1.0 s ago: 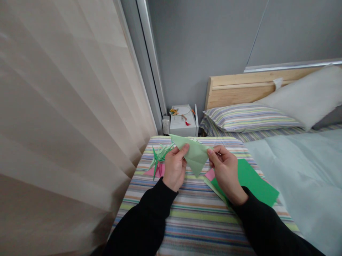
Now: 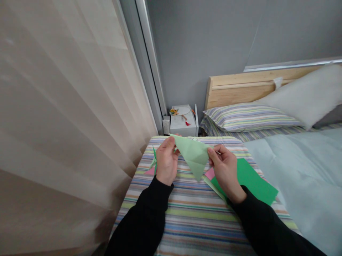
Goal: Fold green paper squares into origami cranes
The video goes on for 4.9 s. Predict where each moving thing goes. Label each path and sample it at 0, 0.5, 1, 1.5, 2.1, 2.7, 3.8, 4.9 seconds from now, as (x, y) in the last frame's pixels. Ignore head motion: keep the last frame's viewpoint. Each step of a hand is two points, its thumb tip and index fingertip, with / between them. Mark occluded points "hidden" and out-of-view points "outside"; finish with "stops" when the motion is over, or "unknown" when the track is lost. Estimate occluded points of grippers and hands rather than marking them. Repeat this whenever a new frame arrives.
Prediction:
light green paper square: (194, 154) (195, 162) (202, 186) (201, 186) (201, 181) (197, 179) (205, 172) (199, 153)
left hand: (174, 136)/(176, 138) (176, 138)/(173, 143) (201, 153)/(193, 159) (199, 150)/(196, 153) (200, 150)/(198, 151) (196, 148)/(193, 150) (209, 160)/(201, 164) (191, 144)/(189, 147)
right hand: (208, 148)/(211, 156) (211, 149)/(213, 160) (196, 160)/(199, 165) (196, 159)/(200, 165) (198, 155)/(197, 160) (196, 157)/(195, 161) (201, 152)/(202, 155) (207, 146)/(211, 147)

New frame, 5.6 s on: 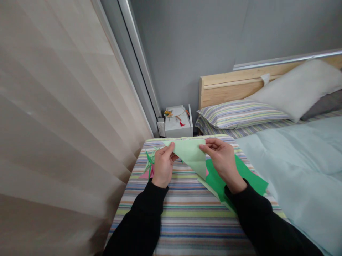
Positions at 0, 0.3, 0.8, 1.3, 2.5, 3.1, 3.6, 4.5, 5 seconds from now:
light green paper square: (192, 153) (193, 153) (194, 152) (190, 144) (190, 145) (172, 139) (190, 148) (193, 188) (194, 177)
left hand: (176, 142)/(180, 146) (175, 142)/(179, 146) (174, 142)/(175, 145) (184, 148)/(180, 153) (173, 143)/(171, 144) (184, 147)/(180, 145) (170, 143)/(167, 135) (199, 171)/(191, 170) (197, 163)/(190, 165)
right hand: (199, 145)/(204, 143) (199, 144)/(204, 143) (200, 144)/(205, 144) (188, 157)/(189, 150) (187, 158)/(188, 148) (191, 150)/(193, 146) (200, 148)/(207, 152) (194, 151)/(197, 154) (192, 151)/(195, 153)

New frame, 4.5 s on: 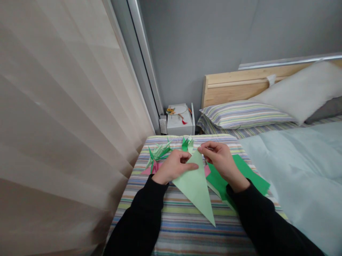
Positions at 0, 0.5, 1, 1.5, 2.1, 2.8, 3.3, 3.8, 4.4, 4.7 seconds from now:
light green paper square: (196, 185) (196, 174) (192, 176) (190, 166) (186, 162) (193, 155) (193, 151) (191, 154) (197, 148) (190, 150)
left hand: (202, 168)/(194, 168) (200, 161)/(193, 163) (187, 145)/(185, 149) (192, 149)/(187, 150) (174, 139)/(171, 141) (193, 153)/(192, 147) (190, 154)/(190, 151) (179, 149)/(180, 147) (188, 145)/(187, 154) (182, 142)/(189, 145)
right hand: (197, 148)/(200, 152) (196, 149)/(198, 151) (190, 155)/(192, 159) (194, 155)/(193, 158) (194, 154)/(194, 158) (199, 144)/(200, 146) (199, 145)/(194, 146) (204, 151)/(206, 152) (207, 141)/(211, 141) (206, 149)/(199, 150)

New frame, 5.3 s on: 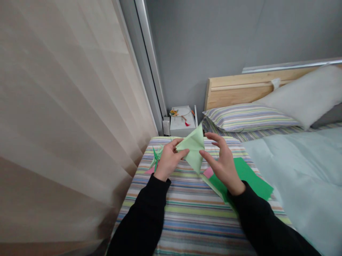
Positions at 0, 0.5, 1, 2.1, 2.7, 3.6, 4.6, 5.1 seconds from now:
light green paper square: (194, 147) (199, 149) (200, 148) (200, 148) (200, 152) (195, 192) (236, 176) (213, 184)
paper stack with dark green top sheet: (242, 181) (242, 181) (242, 181) (242, 181) (242, 181) (242, 181) (240, 188) (204, 196)
left hand: (192, 151)/(190, 143) (188, 145)/(187, 140) (187, 144)/(185, 142) (186, 143)/(184, 142) (187, 148)/(186, 142) (176, 198)/(181, 194) (225, 183)/(211, 160) (184, 188)/(183, 170)
right hand: (200, 152)/(204, 138) (197, 152)/(202, 144) (198, 151)/(201, 146) (198, 152)/(200, 147) (197, 154)/(198, 149) (200, 188)/(203, 175) (239, 174)/(249, 166) (218, 182)/(225, 169)

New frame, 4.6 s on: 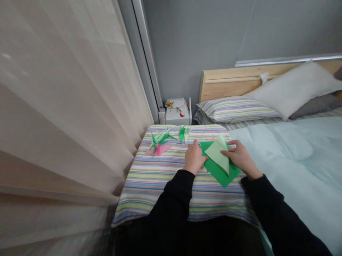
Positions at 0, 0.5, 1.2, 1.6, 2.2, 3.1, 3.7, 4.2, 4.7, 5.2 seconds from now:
light green paper square: (218, 153) (198, 157) (191, 161) (191, 162) (189, 165) stops
paper stack with dark green top sheet: (221, 163) (192, 169) stops
left hand: (209, 159)/(199, 142) (177, 163)/(176, 149) (182, 165)/(181, 155) (179, 162)/(180, 157) (176, 168)/(179, 162) (173, 166)/(177, 166) (195, 188)/(191, 170) stops
right hand: (220, 151)/(228, 145) (202, 154)/(209, 146) (193, 159)/(200, 153) (193, 160)/(198, 157) (191, 163)/(194, 160) (193, 167)/(189, 162) (193, 168)/(188, 162) (194, 169)/(186, 163) (192, 170)/(184, 163) (194, 164)/(188, 154)

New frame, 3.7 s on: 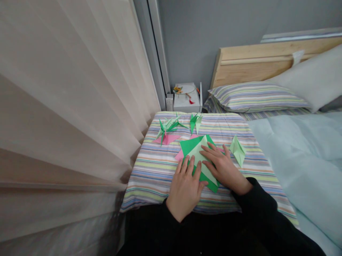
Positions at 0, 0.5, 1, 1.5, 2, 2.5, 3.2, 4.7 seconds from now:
light green paper square: (200, 157) (199, 157) (199, 157) (201, 158) (202, 157) (202, 156) (207, 168) (203, 168)
left hand: (207, 182)/(202, 163) (206, 182)/(202, 164) (206, 182)/(202, 164) (207, 181)/(202, 164) (207, 181)/(202, 164) (204, 168)/(202, 165) (208, 148)/(210, 143) (200, 148)/(204, 145)
right hand: (205, 160)/(199, 154) (205, 161)/(197, 154) (203, 162)/(195, 154) (205, 155)/(199, 145) (207, 147)/(204, 138) (206, 158)/(202, 148) (209, 159)/(201, 148) (208, 157)/(200, 146)

